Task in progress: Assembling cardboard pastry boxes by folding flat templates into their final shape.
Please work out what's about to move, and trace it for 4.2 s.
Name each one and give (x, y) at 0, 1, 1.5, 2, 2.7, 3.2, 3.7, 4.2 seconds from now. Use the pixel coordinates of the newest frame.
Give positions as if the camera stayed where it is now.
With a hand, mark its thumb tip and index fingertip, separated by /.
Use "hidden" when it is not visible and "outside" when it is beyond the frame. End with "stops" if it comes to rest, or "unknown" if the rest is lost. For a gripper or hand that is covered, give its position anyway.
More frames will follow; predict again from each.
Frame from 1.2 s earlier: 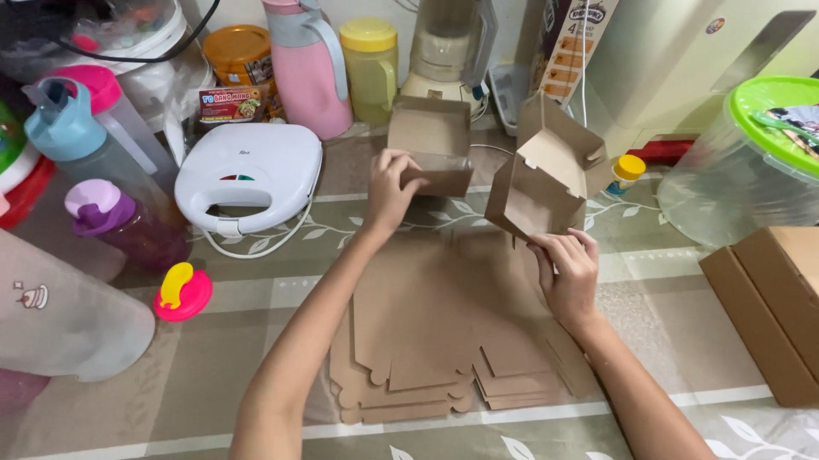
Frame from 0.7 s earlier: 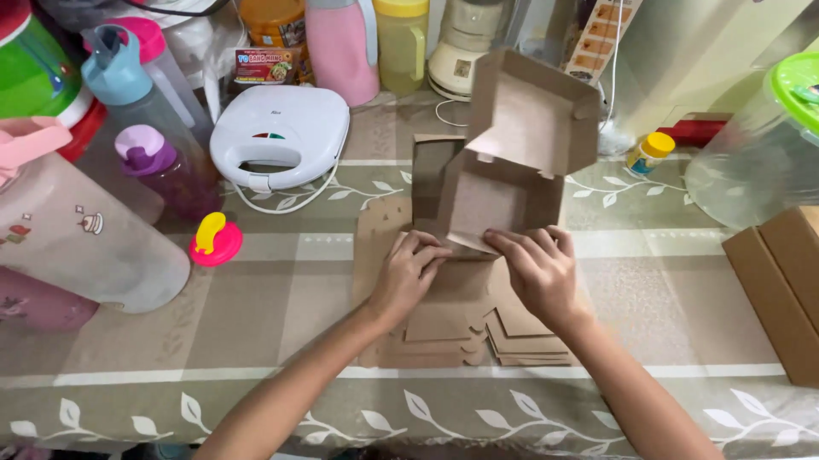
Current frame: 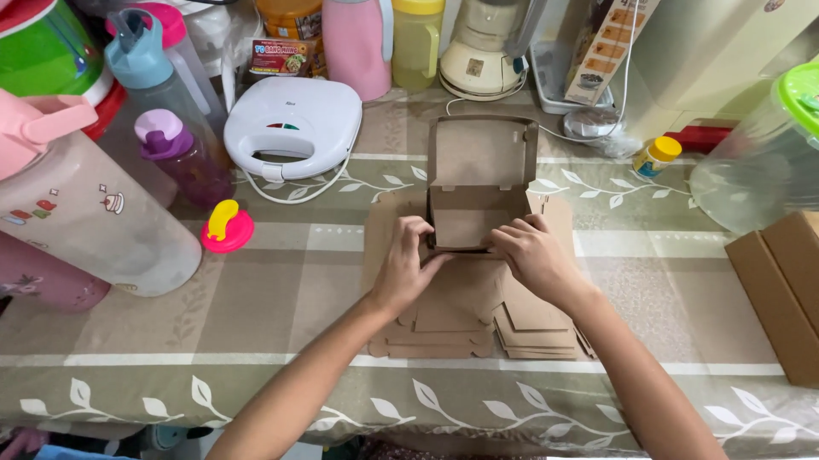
brown cardboard pastry box: (480, 185) (498, 184) (501, 183) (501, 184) (502, 188) (510, 186) (509, 186) (493, 182)
brown cardboard pastry box: (461, 243) (451, 180) (450, 179) (447, 176) hidden hidden hidden hidden
left hand: (451, 252)/(429, 231) (434, 208)/(418, 156) (447, 195)/(441, 158) (445, 193)/(435, 157) (456, 188)/(443, 167) (462, 215)/(453, 190) (461, 215)/(453, 191) (476, 206)/(455, 202)
right hand: (493, 246)/(500, 249) (446, 200)/(468, 181) (451, 200)/(470, 202) (448, 201)/(479, 204) (452, 213)/(466, 213) (476, 223)/(478, 222) (481, 233)/(482, 232) (571, 187)/(571, 184)

